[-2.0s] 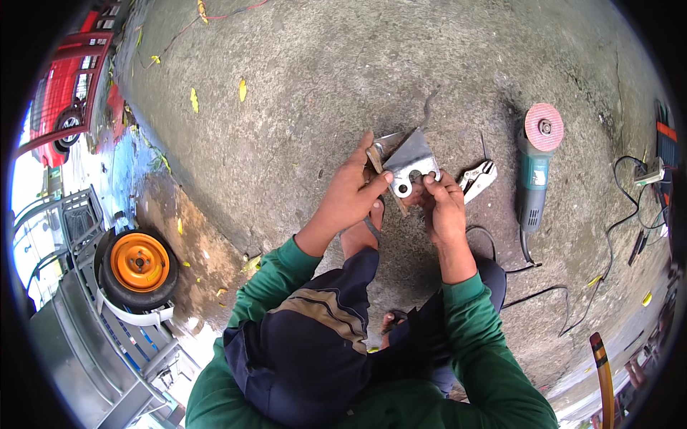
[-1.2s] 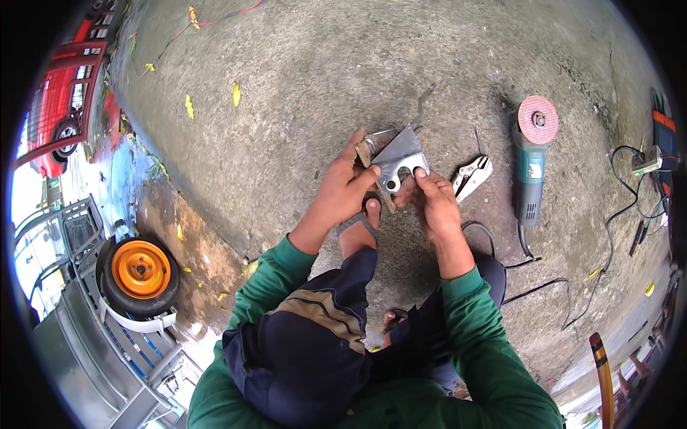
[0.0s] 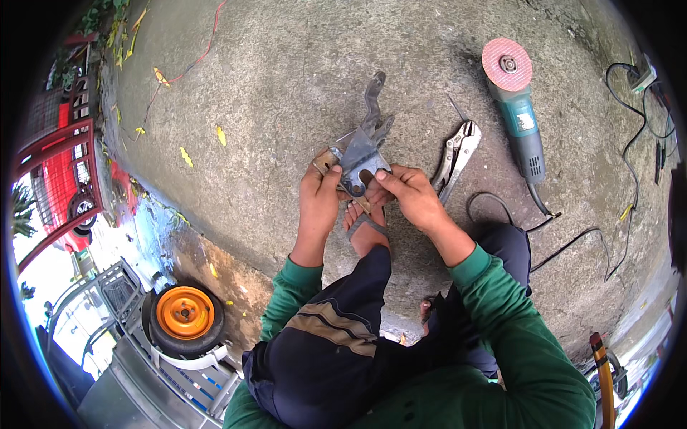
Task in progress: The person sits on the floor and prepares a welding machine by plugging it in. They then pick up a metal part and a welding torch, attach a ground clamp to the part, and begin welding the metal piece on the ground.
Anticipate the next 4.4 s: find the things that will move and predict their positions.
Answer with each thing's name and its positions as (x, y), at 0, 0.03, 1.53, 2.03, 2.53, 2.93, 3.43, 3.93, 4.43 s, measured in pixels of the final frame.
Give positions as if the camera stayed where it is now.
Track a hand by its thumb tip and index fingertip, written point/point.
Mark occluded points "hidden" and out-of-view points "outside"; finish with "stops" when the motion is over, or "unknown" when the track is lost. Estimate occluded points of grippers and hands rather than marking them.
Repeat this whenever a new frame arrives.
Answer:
silver notched metal plate: (362, 161) (361, 161) (366, 154) (376, 152) (384, 149) (387, 149) (387, 149) (382, 150) (376, 153)
rusty metal bracket with lever arm: (335, 154) (335, 155) (340, 147) (345, 146) (354, 148) (358, 147) (358, 147) (352, 148) (346, 152)
left hand: (336, 167)/(335, 150) (335, 167)/(334, 150) (340, 161)/(338, 146) (351, 162)/(340, 144) (371, 178)/(346, 143) (375, 181)/(344, 141) (377, 181)/(345, 141) (366, 177)/(345, 143) (355, 177)/(344, 149)
right hand: (378, 173)/(373, 187) (377, 174)/(373, 188) (395, 157)/(384, 168) (398, 159)/(393, 152) (408, 156)/(403, 149) (409, 152)/(405, 151) (411, 150)/(406, 155) (403, 153)/(401, 159) (392, 160)/(392, 165)

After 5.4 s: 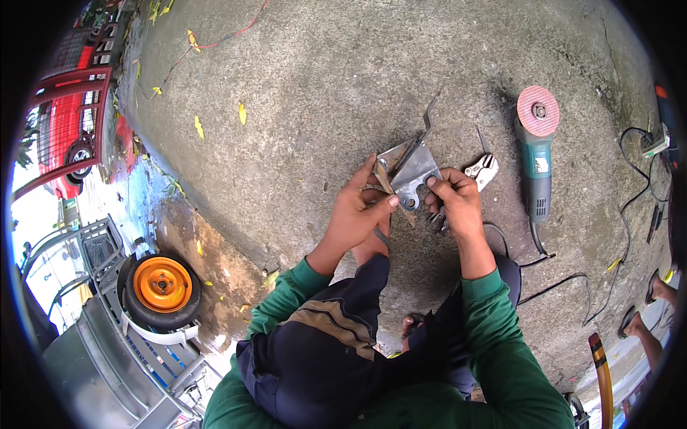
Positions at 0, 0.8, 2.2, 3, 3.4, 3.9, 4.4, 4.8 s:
left hand: (395, 199)/(373, 158) (394, 199)/(372, 159) (402, 170)/(383, 161) (398, 172)/(385, 150) (394, 171)/(380, 149) (401, 196)/(397, 158) (399, 196)/(396, 157) (394, 192)/(391, 154)
right hand: (429, 179)/(427, 183) (430, 179)/(427, 184) (426, 179)/(427, 186) (424, 180)/(422, 188) (417, 183)/(414, 194) (432, 179)/(429, 190) (434, 181)/(430, 192) (429, 183)/(424, 193)

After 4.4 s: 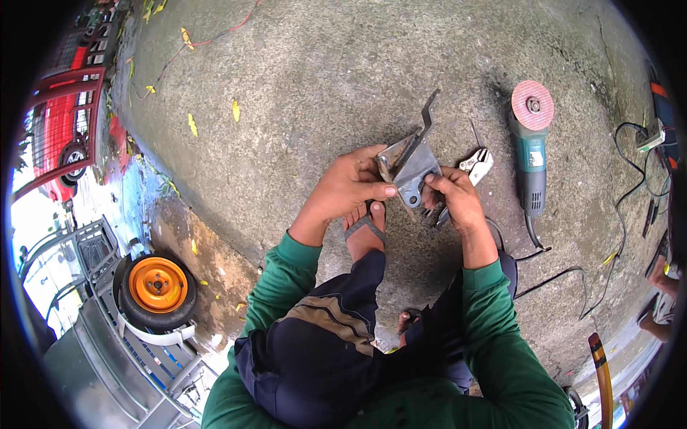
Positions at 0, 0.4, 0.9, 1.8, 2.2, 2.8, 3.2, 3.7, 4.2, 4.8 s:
silver notched metal plate: (416, 173) (414, 171) (544, 168) (570, 196) stops
rusty metal bracket with lever arm: (391, 160) (388, 155) (362, 137) (406, 124) stops
black electrode holder with cable: hidden hidden hidden hidden hidden (671, 185) (666, 169) hidden hidden hidden
left hand: (393, 190)/(390, 152) (389, 186)/(385, 149) (369, 164)/(357, 136) (594, 177)/(602, 149) unknown
right hand: (428, 175)/(425, 186) (423, 177)/(419, 187) (551, 182)/(536, 188) (567, 299)/(561, 317) (565, 293)/(557, 314) stops

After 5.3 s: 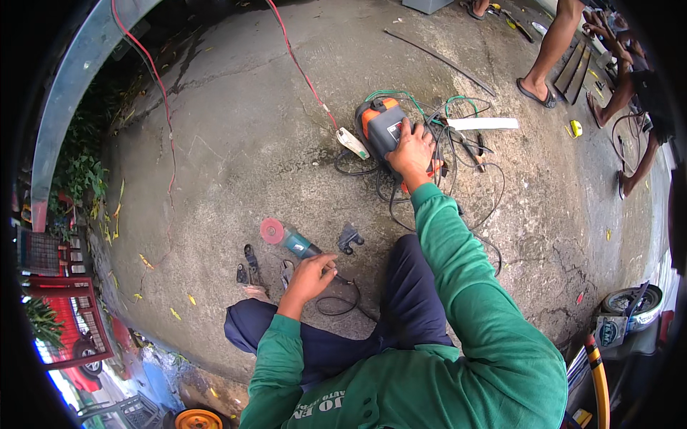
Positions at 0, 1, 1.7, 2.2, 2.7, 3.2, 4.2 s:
gray and orange welding machine: (393, 137) (399, 143) (404, 126) (394, 123) (385, 137) (383, 157) (406, 182)
black welder power cord with plug: (399, 214) (459, 201) (451, 190) (519, 179) (516, 183) (454, 208) (454, 208)
left hand: (333, 272)/(334, 256) (422, 195)/(419, 176) (422, 158)/(422, 127) (397, 144)/(397, 111) (390, 181)/(386, 143) (383, 206)/(385, 169) (302, 309)/(293, 293)
right hand: (391, 155)/(408, 121) (454, 173)/(464, 157) (455, 169)/(464, 142) (527, 155)/(526, 145) (526, 172)/(520, 171) (447, 157)/(451, 152) (421, 201)/(461, 128)

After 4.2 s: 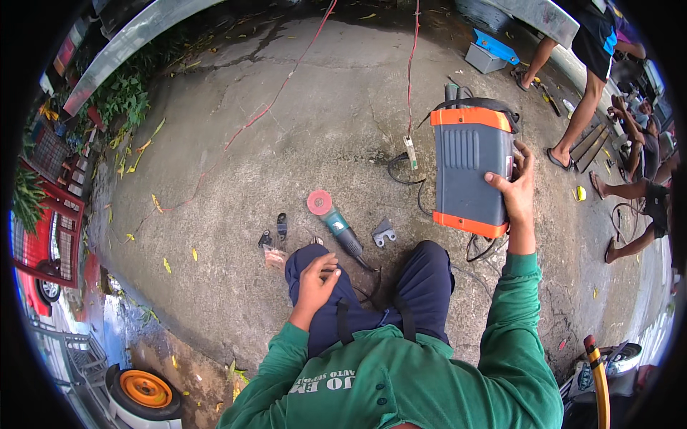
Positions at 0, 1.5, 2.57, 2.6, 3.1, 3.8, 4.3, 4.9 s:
gray and orange welding machine: (472, 169) (429, 112) (419, 104) (419, 102) (410, 104) stops
black welder power cord with plug: (478, 249) (478, 249) (478, 249) (478, 249) (377, 191) (426, 207) (449, 217) (527, 203)
black electrode holder with cable: (492, 153) (492, 153) (492, 153) (492, 153) (492, 153) (432, 173) (395, 186) (399, 192)
left hand: (341, 271)/(337, 253) (389, 120)/(389, 110) (397, 115)/(401, 89) (398, 113)/(399, 89) (399, 184)/(398, 183) (409, 205)/(416, 196) (397, 193)/(393, 183) (408, 205)/(408, 188)
right hand: (487, 176)/(514, 142) (423, 105)/(457, 112) (458, 143)/(460, 140) (450, 150)/(452, 146) (447, 195)/(450, 193) (467, 167)/(446, 169) (492, 168)/(486, 169) (531, 157)/(523, 143)

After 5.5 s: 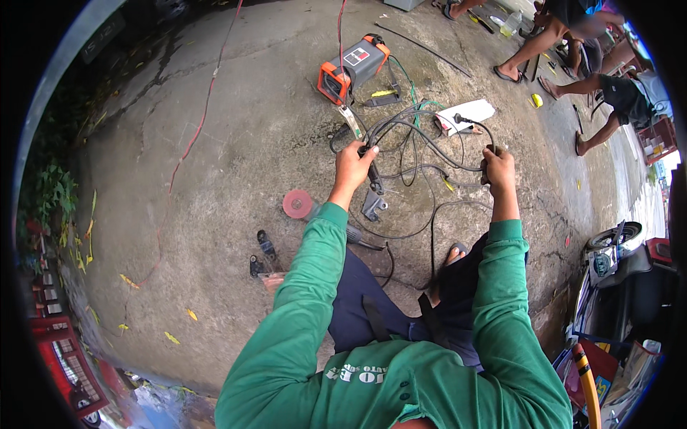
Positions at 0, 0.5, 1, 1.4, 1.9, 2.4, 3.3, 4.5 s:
black welder power cord with plug: (472, 166) (416, 144) (365, 120) (338, 109) (319, 221) (345, 169) (248, 117) (386, 136)
black electrode holder with cable: (371, 172) (370, 173) (355, 163) (355, 163) (355, 163) (355, 163) (381, 190) (384, 189)
white power strip with red cord: (350, 121) (350, 121) (350, 121) (350, 121) (350, 121) (350, 121) (350, 121) (355, 136)
left hand: (377, 150)/(366, 149) (369, 158)/(362, 149) (333, 119)/(352, 124) (302, 107)/(309, 97) (323, 214)/(339, 203) (343, 142)/(337, 142) (236, 110)/(239, 104) (351, 155)/(346, 148)
right hand: (483, 148)/(481, 152) (437, 137)/(426, 132) (381, 120)/(370, 116) (402, 106)/(386, 108) (412, 173)/(397, 168) (410, 182)/(401, 182) (460, 149)/(440, 154) (380, 126)/(381, 127)

